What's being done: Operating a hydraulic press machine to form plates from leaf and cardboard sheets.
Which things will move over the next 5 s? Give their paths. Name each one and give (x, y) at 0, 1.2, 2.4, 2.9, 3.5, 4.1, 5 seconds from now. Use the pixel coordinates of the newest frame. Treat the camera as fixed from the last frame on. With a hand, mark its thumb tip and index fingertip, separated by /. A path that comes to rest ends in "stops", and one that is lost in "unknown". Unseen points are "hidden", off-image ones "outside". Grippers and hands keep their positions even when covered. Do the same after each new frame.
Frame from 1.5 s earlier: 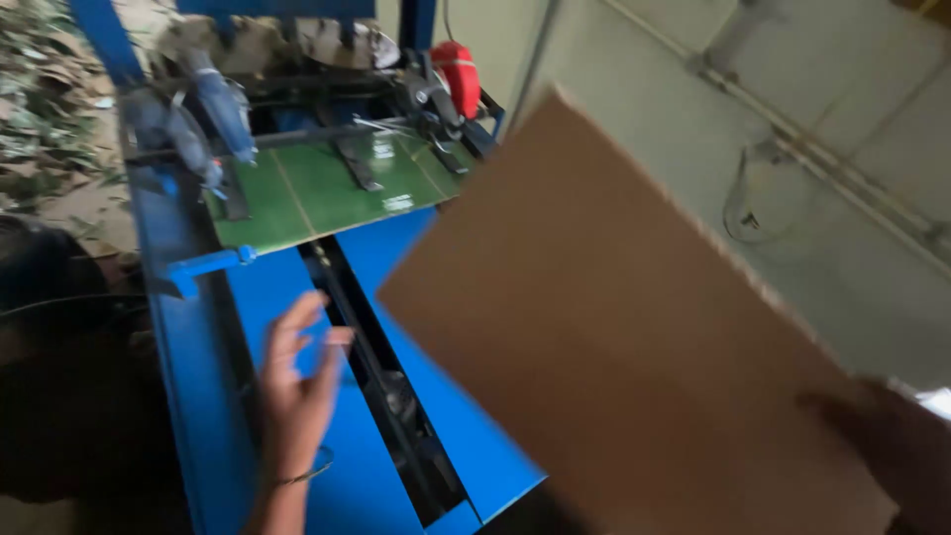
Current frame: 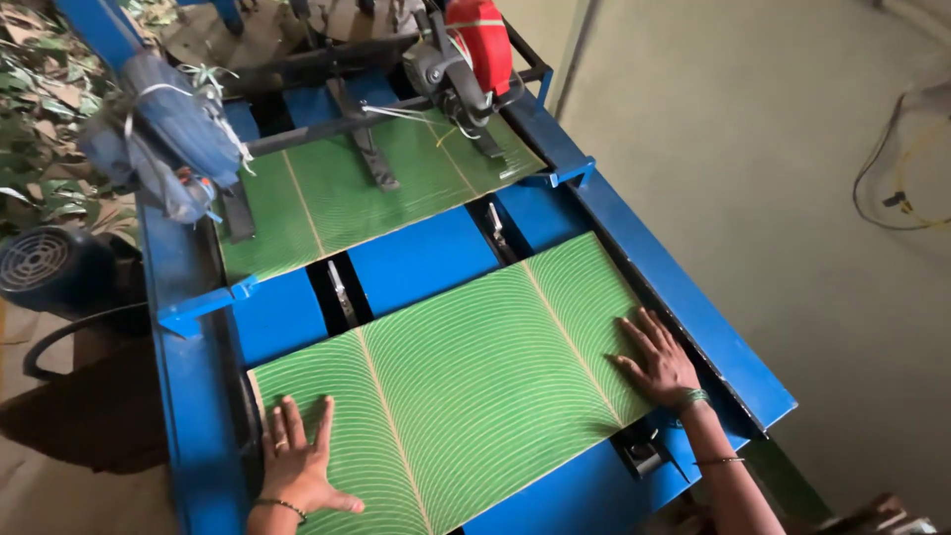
green leaf-print cardboard sheet: (461, 394) (405, 279) hidden (376, 174) stops
green leaf-print cardboard sheet: hidden hidden outside outside outside outside (436, 401)
left hand: (359, 509)/(327, 396) (322, 368)/(292, 297) outside outside (506, 501)/(492, 489) outside (352, 534)/(325, 408)
right hand: (618, 358)/(624, 316) (562, 253)/(567, 228) outside outside outside (535, 432)/(510, 417) (602, 324)/(607, 287)

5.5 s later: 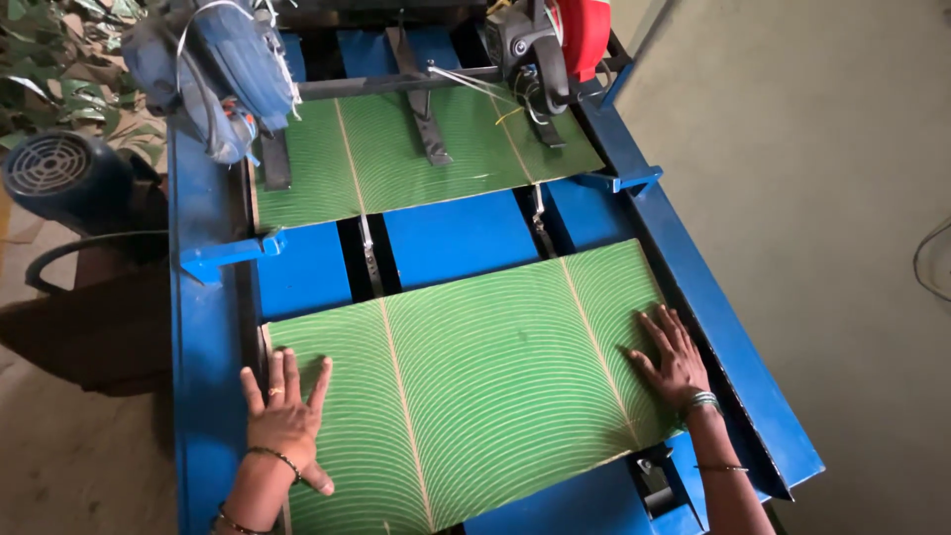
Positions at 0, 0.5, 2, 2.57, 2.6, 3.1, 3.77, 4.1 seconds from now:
green leaf-print cardboard sheet: (483, 386) (469, 336) hidden (418, 135) stops
green leaf-print cardboard sheet: hidden hidden outside outside outside outside (434, 503) (469, 435)
left hand: (326, 494)/(324, 356) (319, 427)/(316, 302) outside outside outside outside outside/(35, 533) (326, 525)/(283, 424)
right hand: (631, 354)/(644, 312) (611, 301)/(624, 265) outside outside outside outside (535, 499)/(515, 485) (543, 487)/(538, 447)

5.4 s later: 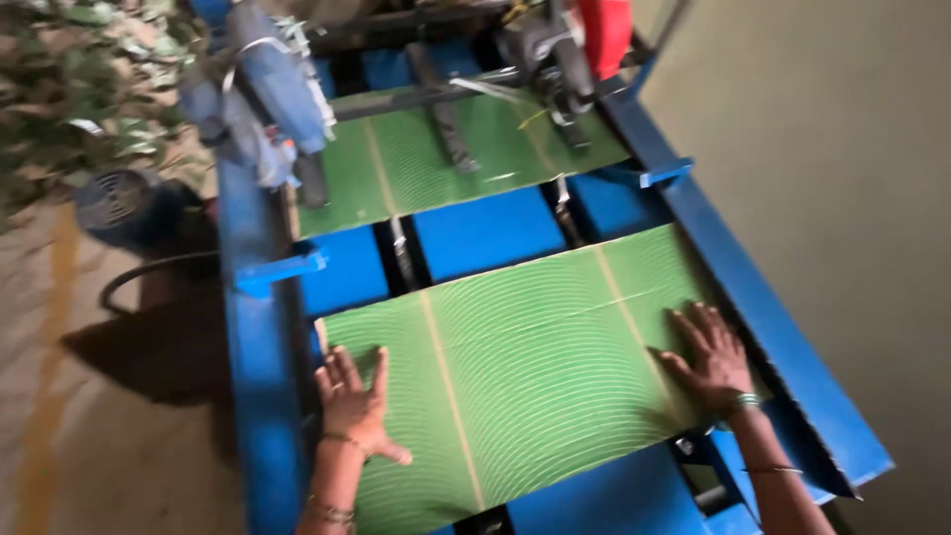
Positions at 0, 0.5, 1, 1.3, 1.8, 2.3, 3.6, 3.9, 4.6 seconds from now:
green leaf-print cardboard sheet: (520, 372) (495, 319) (435, 167) stops
green leaf-print cardboard sheet: hidden hidden outside outside outside outside (458, 431) (466, 390) (464, 331)
left hand: (403, 466)/(376, 347) (386, 393)/(360, 301) (478, 446)/(475, 422) outside outside outside (359, 497)/(324, 406) (389, 471)/(368, 359) (400, 457)/(377, 344)
right hand: (657, 356)/(674, 311) (628, 294)/(642, 256) (680, 393)/(698, 357) outside/(761, 503) outside outside (576, 455)/(571, 410) (640, 352)/(657, 311) (627, 325)/(640, 282)

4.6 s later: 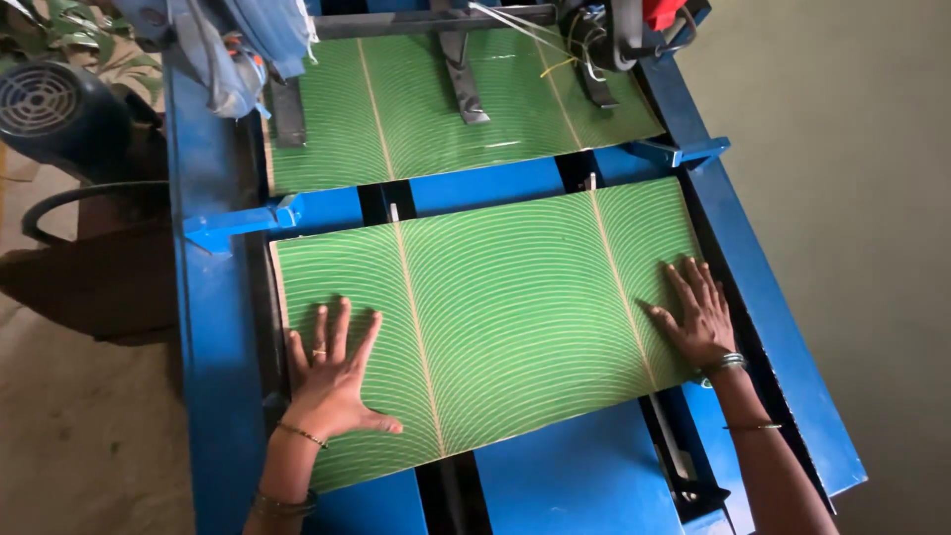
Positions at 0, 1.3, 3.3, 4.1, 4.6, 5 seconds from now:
green leaf-print cardboard sheet: (490, 320) (488, 268) (455, 118) stops
left hand: (398, 439)/(376, 313) (365, 363)/(336, 270) outside/(549, 516) outside (395, 508)/(383, 465) (395, 447)/(348, 357)
right hand: (651, 311)/(672, 264) (675, 292)/(686, 256) outside (572, 466)/(545, 448) (574, 486)/(556, 463) (688, 401)/(714, 357)

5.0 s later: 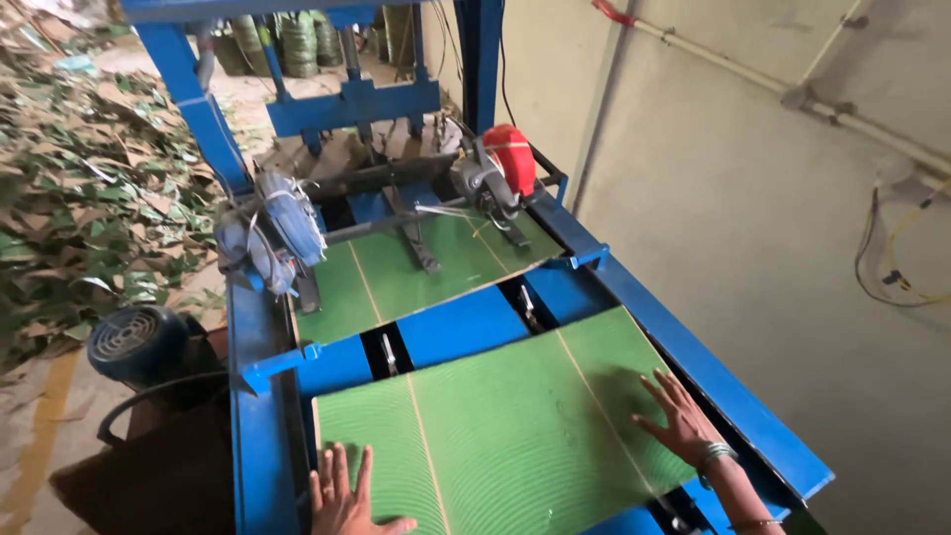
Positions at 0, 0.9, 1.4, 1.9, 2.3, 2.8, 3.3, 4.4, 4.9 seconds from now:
green leaf-print cardboard sheet: (498, 438) (491, 411) (466, 377) (412, 273) stops
green leaf-print cardboard sheet: hidden hidden hidden hidden outside outside outside (451, 458) (474, 445)
left hand: (408, 521)/(362, 447) (359, 462)/(368, 442) (361, 453)/(354, 412) unknown
right hand: (633, 422)/(638, 381) (619, 396)/(626, 359) (607, 363)/(625, 333) (647, 434)/(665, 409) outside outside outside (541, 503)/(528, 496) (560, 525)/(538, 510)

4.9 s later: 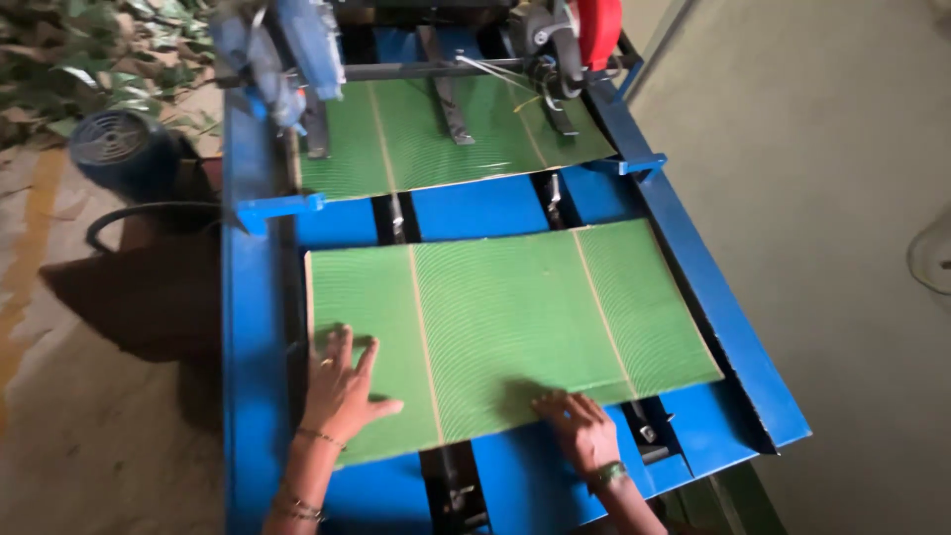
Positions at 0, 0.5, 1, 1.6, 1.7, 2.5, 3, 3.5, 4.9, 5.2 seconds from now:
green leaf-print cardboard sheet: (505, 334) (512, 326) (497, 308) (490, 260) (493, 252) (838, 348) stops
glossy green leaf-print sheet: outside outside outside outside outside outside outside outside outside (542, 346)
left hand: (397, 406)/(371, 334) (383, 412)/(377, 301) (382, 407)/(375, 296) (375, 350)/(366, 255) (374, 342)/(365, 268) outside outside outside (601, 439)/(618, 437) (423, 371)/(412, 318)
right hand: (553, 419)/(536, 402) (637, 336)/(657, 292) (636, 324)/(651, 286) (624, 277)/(633, 248) (636, 288)/(642, 262) outside outside outside (763, 528)/(762, 520) (442, 466)/(439, 448)

